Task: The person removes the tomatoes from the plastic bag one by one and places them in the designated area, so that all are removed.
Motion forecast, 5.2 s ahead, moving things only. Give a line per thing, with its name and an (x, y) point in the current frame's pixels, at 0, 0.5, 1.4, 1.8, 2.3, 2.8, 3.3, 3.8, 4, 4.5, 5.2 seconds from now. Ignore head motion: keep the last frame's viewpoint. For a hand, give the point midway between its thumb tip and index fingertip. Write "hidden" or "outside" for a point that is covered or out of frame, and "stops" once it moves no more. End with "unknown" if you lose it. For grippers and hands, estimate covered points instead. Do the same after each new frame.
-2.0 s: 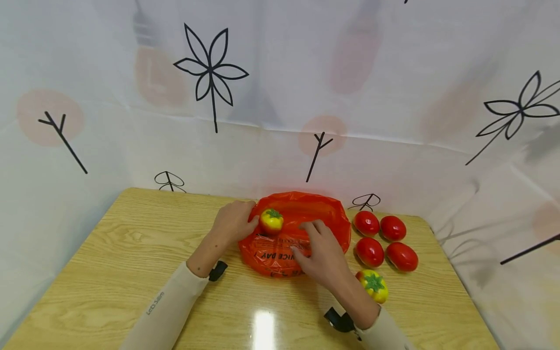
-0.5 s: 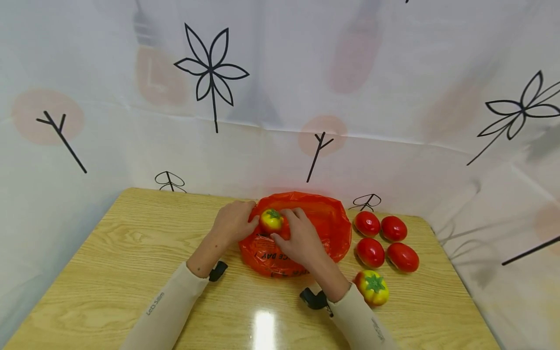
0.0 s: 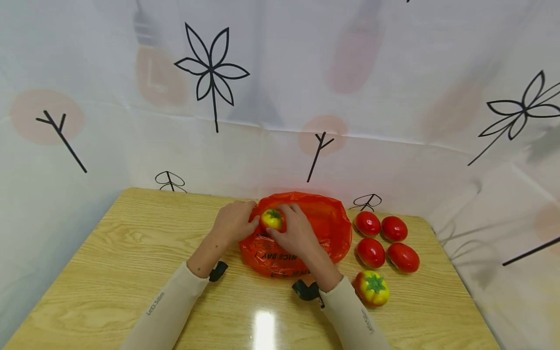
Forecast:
yellow-red tomato with green stem: (271, 221) (271, 220) (270, 223) (271, 223) (274, 221) (274, 222) (276, 224) (277, 225) (277, 226) (283, 231) (294, 238)
right hand: (278, 220) (276, 222) (277, 226) (277, 227) (281, 225) (281, 226) (284, 228) (285, 231) (285, 232) (291, 238) (304, 247)

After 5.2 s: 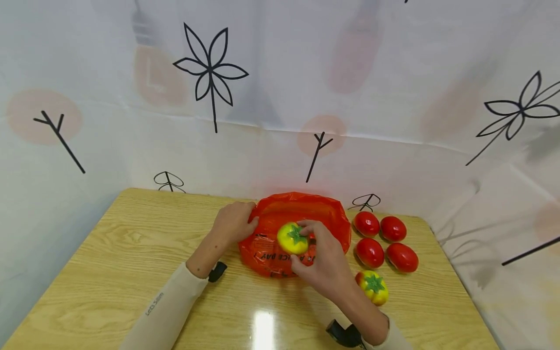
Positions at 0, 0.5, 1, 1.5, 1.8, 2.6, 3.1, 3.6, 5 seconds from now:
yellow-red tomato with green stem: (293, 238) (302, 243) (322, 244) (344, 248) (358, 250) (385, 256) (399, 267) (406, 278) (405, 290)
right hand: (304, 247) (313, 252) (333, 254) (354, 253) (367, 254) (393, 258) (400, 266) (410, 277) (412, 290)

